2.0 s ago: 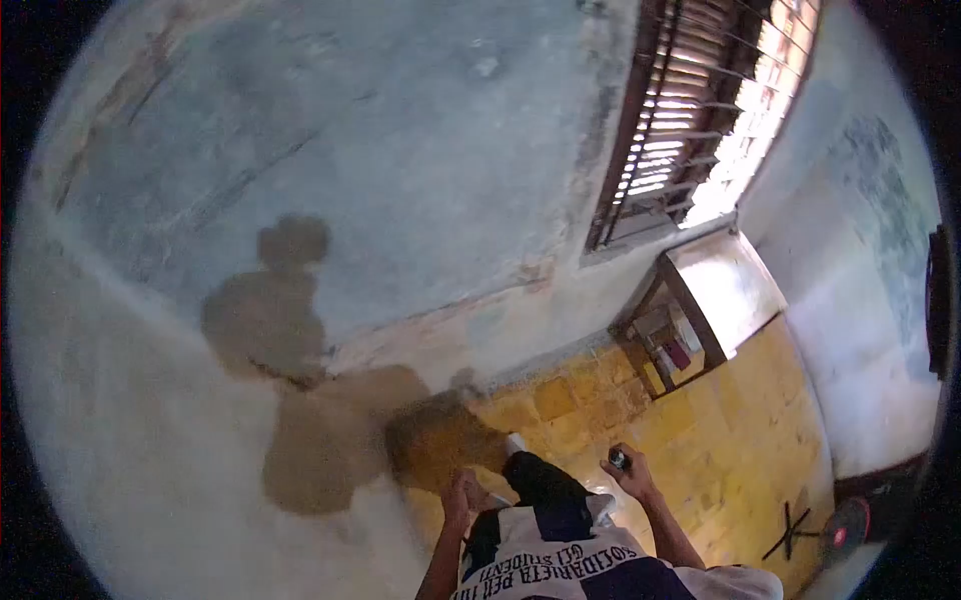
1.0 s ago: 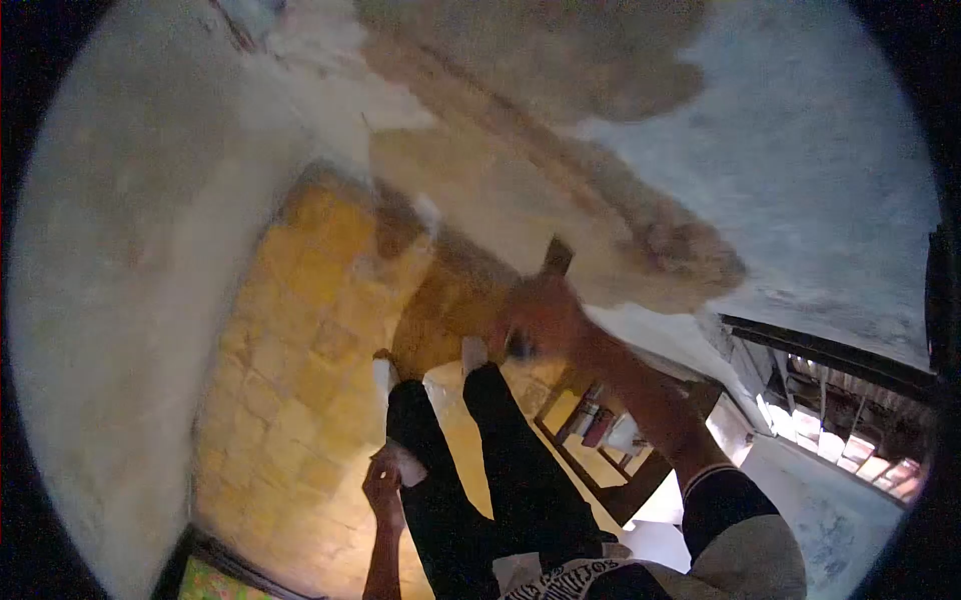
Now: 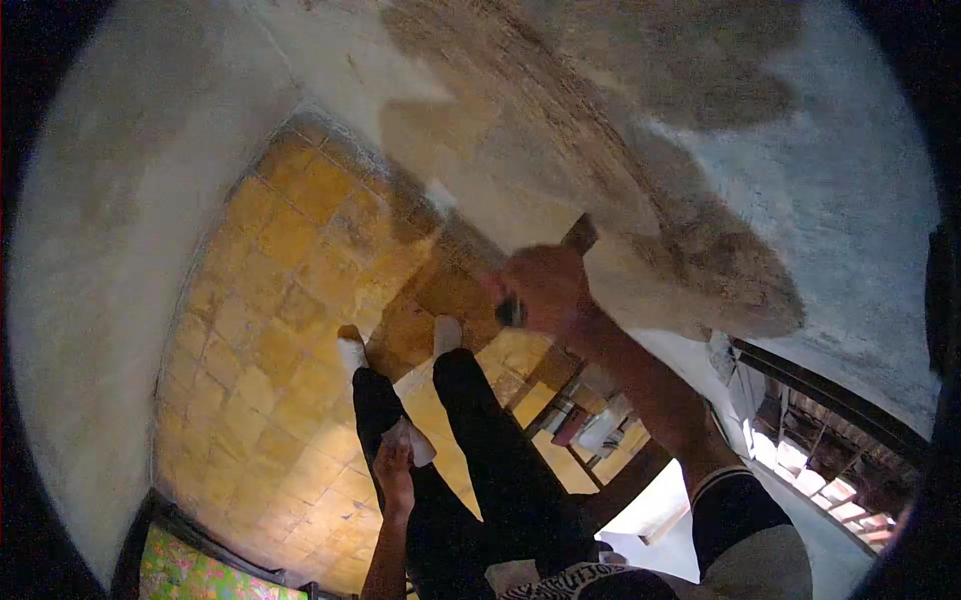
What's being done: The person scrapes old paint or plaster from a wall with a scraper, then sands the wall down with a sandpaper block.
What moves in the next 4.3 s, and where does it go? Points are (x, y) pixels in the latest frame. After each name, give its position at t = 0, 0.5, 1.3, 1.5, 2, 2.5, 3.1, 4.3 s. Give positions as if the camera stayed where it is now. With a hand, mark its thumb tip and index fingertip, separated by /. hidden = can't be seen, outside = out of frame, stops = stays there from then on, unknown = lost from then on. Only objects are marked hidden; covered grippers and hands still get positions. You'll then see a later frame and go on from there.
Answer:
metal scraper with dark handle: (553, 265) (546, 264) (546, 255) (548, 264) (554, 269) (545, 285) (560, 264) (550, 275)
right hand: (473, 304)/(500, 294) (474, 287)/(501, 290) (491, 297)/(494, 279) (479, 315)/(481, 305) (490, 330)/(491, 318) (489, 337)/(508, 330) (501, 312)/(509, 303) (481, 331)/(495, 311)

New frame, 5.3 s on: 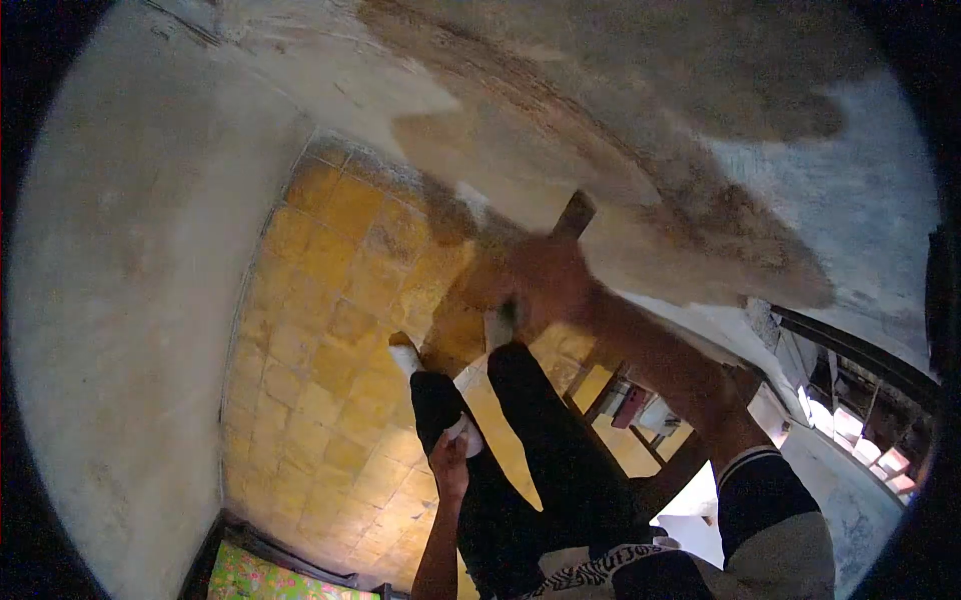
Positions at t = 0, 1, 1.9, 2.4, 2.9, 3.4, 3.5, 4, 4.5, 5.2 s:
metal scraper with dark handle: (551, 252) (560, 250) (531, 326) (547, 318) (463, 272) (499, 251) (514, 222) (506, 274) (490, 256) (497, 251)
pinkish sandpaper piece: (466, 438) (464, 439) (454, 439) (445, 425) (455, 411) (453, 418) (449, 420) (451, 415) (453, 415) (450, 425)
left hand: (464, 438)/(463, 427) (462, 440)/(462, 431) (456, 436)/(457, 430) (444, 425)/(444, 418) (453, 409)/(451, 399) (451, 417)/(451, 409) (448, 421)/(448, 412) (451, 414)/(452, 406) (453, 413)/(452, 405) (453, 422)/(452, 413)
right hand: (500, 309)/(509, 296) (521, 293)/(523, 285) (506, 356)/(502, 325) (517, 338)/(502, 307) (421, 312)/(412, 279) (458, 262)/(459, 259) (472, 226)/(476, 224) (473, 320)/(468, 294) (433, 277)/(453, 268) (449, 289)/(439, 268)

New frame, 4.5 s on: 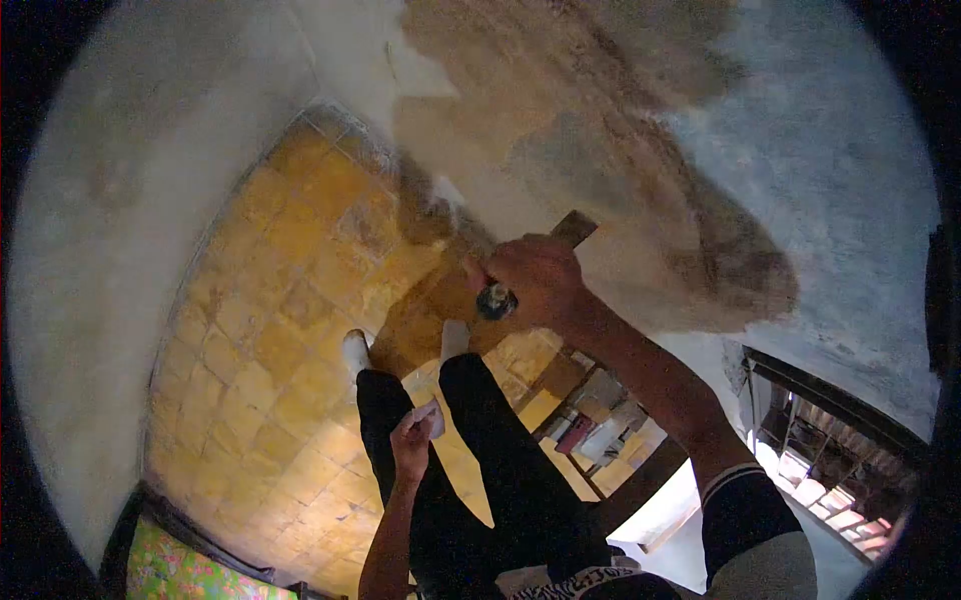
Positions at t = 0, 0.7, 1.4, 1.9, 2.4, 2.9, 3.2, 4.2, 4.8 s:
metal scraper with dark handle: (541, 261) (542, 258) (516, 315) (501, 261) (529, 245) (545, 243) (512, 270) (554, 227) (567, 492)
pinkish sandpaper piece: (428, 420) (427, 431) (452, 436) (449, 431) (431, 427) (434, 425) (444, 420) (419, 416) (349, 461)
left hand: (429, 418)/(428, 410) (432, 428)/(430, 418) (454, 442)/(455, 431) (453, 435)/(453, 425) (435, 432)/(432, 421) (441, 431)/(439, 423) (450, 424)/(449, 414) (419, 425)/(422, 419) (353, 468)/(355, 451)
right hand: (474, 270)/(496, 265) (481, 287)/(480, 262) (481, 343)/(472, 308) (459, 274)/(473, 254) (470, 243)/(485, 249) (491, 239)/(509, 237) (492, 282)/(503, 259) (509, 242)/(509, 226) (547, 498)/(565, 484)

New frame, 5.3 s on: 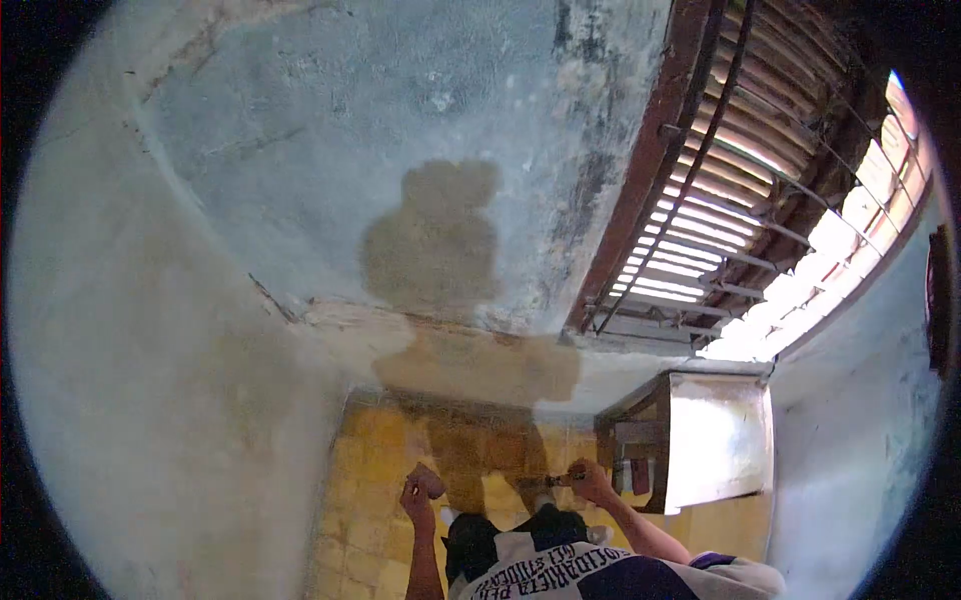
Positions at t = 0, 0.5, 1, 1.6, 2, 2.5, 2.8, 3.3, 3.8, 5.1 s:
metal scraper with dark handle: (557, 480) (602, 472) (586, 471) (500, 399) (501, 396) (496, 392) (487, 397) (483, 398) (472, 396) (426, 394)
pinkish sandpaper piece: (426, 481) (486, 511) (479, 517) (488, 498) (502, 484) (501, 472) (501, 473) (498, 473) (493, 473) (484, 484)
left hand: (421, 483)/(417, 473) (481, 511)/(477, 507) (474, 517)/(473, 511) (483, 497)/(487, 499) (496, 484)/(498, 485) (496, 471)/(499, 471) (497, 475)/(498, 474) (493, 472)/(494, 472) (488, 472)/(491, 472) (480, 485)/(482, 484)
right hand: (566, 478)/(574, 474) (606, 478)/(602, 469) (588, 475)/(589, 461) (495, 422)/(501, 414) (493, 412)/(497, 405) (493, 409)/(497, 407) (484, 413)/(484, 407) (481, 417)/(484, 411) (471, 422)/(463, 413) (416, 409)/(420, 403)

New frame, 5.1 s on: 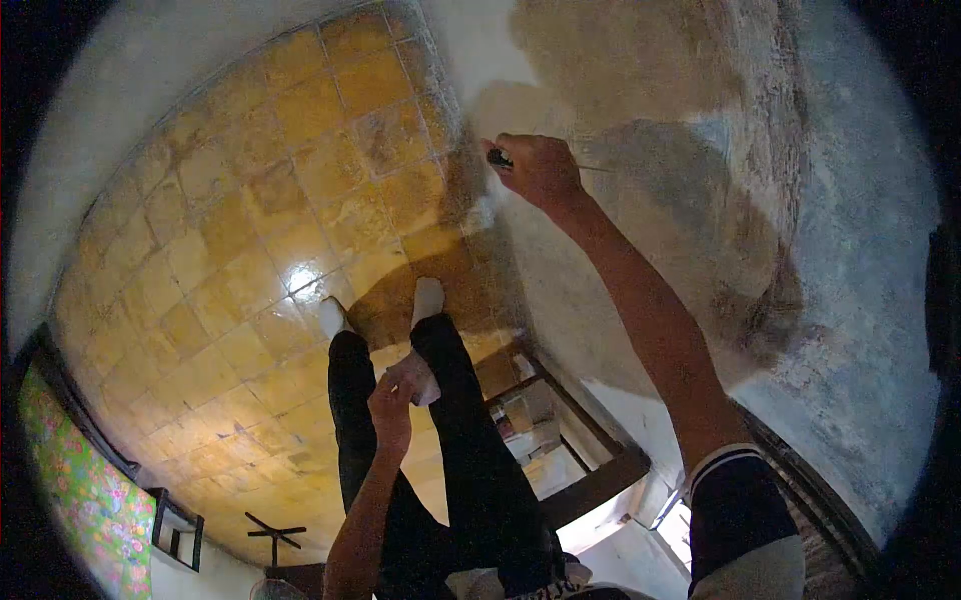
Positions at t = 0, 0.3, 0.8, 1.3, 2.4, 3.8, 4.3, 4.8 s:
metal scraper with dark handle: (538, 162) (535, 147) (542, 154) (564, 153) (593, 190) (556, 157) (547, 163) (546, 154)
right hand: (488, 154)/(504, 152) (497, 135)/(515, 133) (514, 153)/(523, 139) (528, 149)/(539, 142) (535, 178)/(539, 169) (506, 154)/(508, 137) (499, 160)/(500, 145) (498, 155)/(495, 135)

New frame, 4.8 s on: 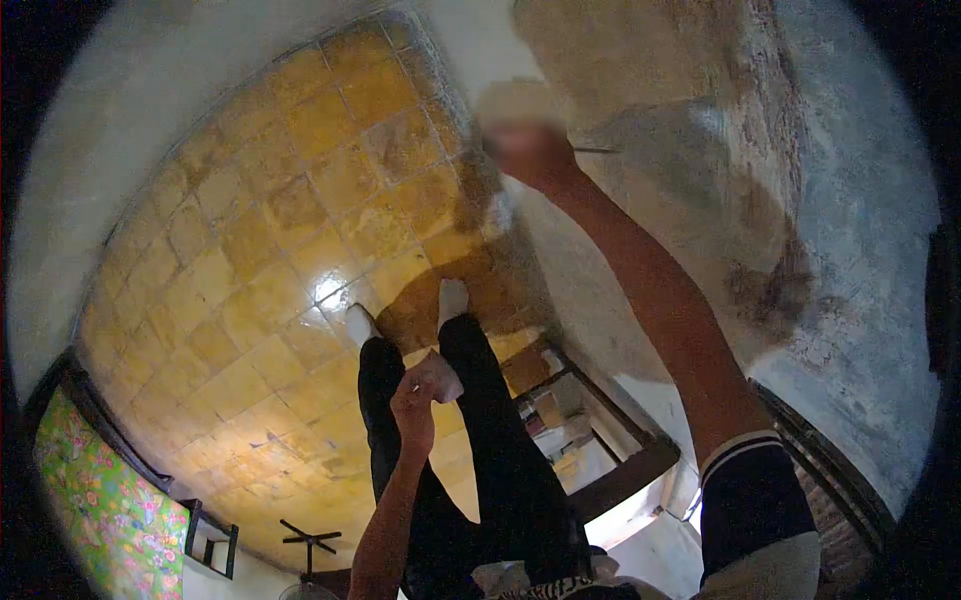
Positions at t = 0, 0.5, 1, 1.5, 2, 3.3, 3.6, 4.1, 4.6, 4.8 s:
metal scraper with dark handle: (548, 147) (543, 148) (560, 151) (542, 148) (572, 148) (597, 203) (590, 188) (598, 187) (602, 174) (586, 169)
right hand: (502, 152)/(497, 133) (513, 151)/(511, 132) (512, 157)/(514, 143) (506, 159)/(505, 137) (517, 148)/(519, 129) (550, 230)/(543, 204) (545, 203)/(538, 172) (562, 192)/(555, 167) (546, 204)/(539, 166) (526, 209)/(514, 168)

